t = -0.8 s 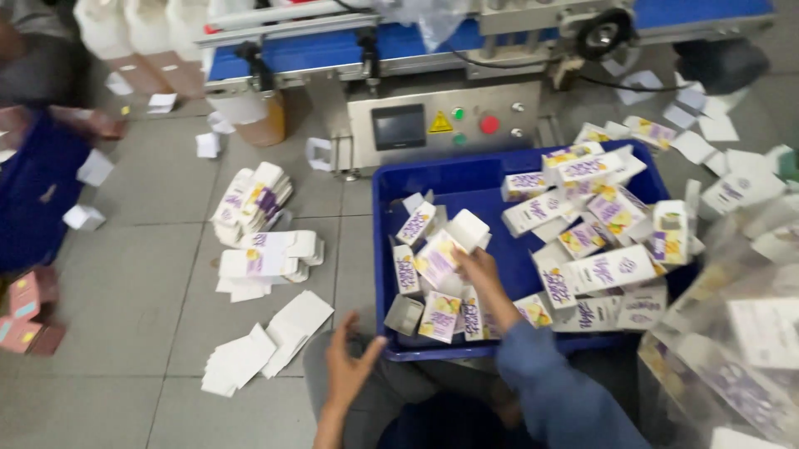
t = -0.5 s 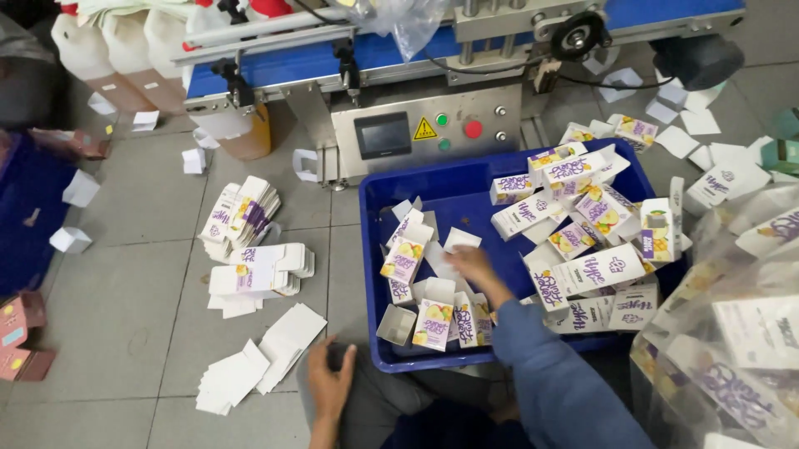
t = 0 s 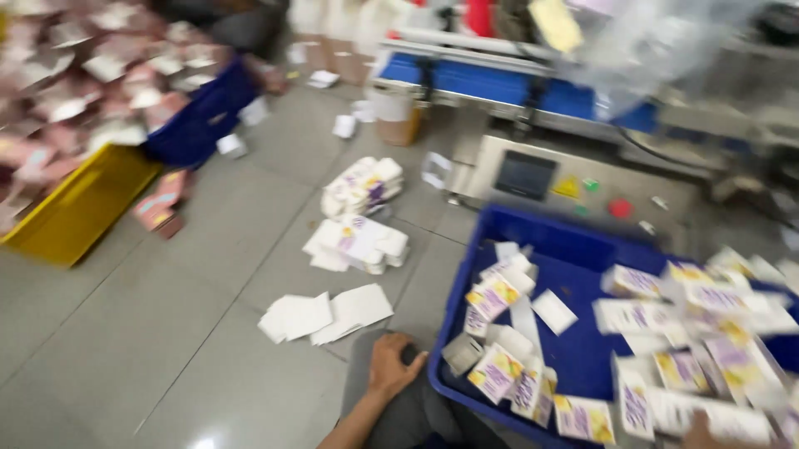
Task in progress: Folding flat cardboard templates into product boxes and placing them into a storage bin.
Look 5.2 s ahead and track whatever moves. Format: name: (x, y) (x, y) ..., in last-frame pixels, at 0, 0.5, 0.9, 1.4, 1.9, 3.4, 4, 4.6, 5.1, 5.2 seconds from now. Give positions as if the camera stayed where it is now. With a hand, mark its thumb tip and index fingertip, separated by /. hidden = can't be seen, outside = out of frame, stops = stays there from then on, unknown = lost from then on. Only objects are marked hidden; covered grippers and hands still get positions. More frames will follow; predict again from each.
white Hype box: (689, 366) (663, 332) (443, 350) (430, 357) (434, 339) (439, 321) (443, 345) (528, 236) (488, 230) (488, 230)
white cardboard insert: (553, 312) (553, 312) (553, 312) (549, 298) (564, 293) hidden (448, 352) hidden hidden hidden
white Hype box: (669, 435) (669, 435) (669, 435) (669, 435) (669, 435) (669, 435) (669, 435) (669, 435) (639, 339) (653, 322)
left hand: (422, 356)/(413, 344) (493, 362)/(489, 340) (469, 368)/(440, 326) (460, 375)/(432, 328) (450, 358)/(437, 304) (453, 354)/(442, 284) (463, 389)/(443, 335) (410, 356)/(393, 332) (407, 350)/(395, 331) (407, 350)/(396, 331)

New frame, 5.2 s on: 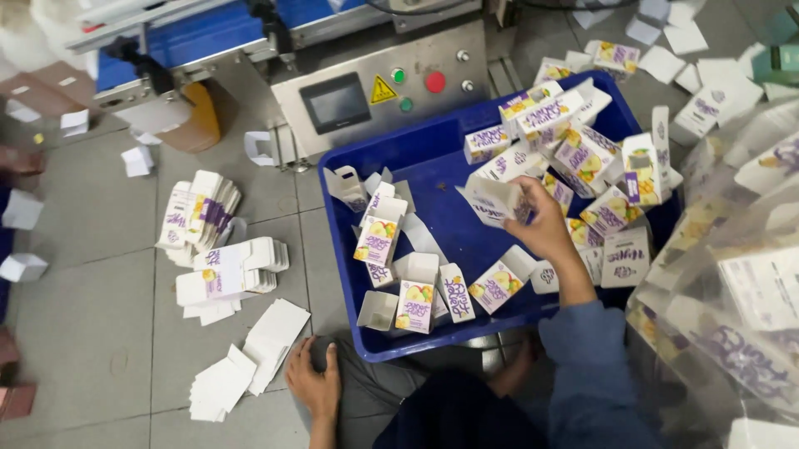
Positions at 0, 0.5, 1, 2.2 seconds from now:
white Hype box: (497, 200) (483, 200) (491, 222) (482, 226)
left hand: (333, 349)/(314, 339) (332, 343)/(314, 336) (277, 342)/(249, 326) (296, 341)/(254, 330)
right hand: (508, 227)/(512, 187) (484, 229)/(509, 197) (498, 232)/(523, 208) (491, 241)/(516, 212)

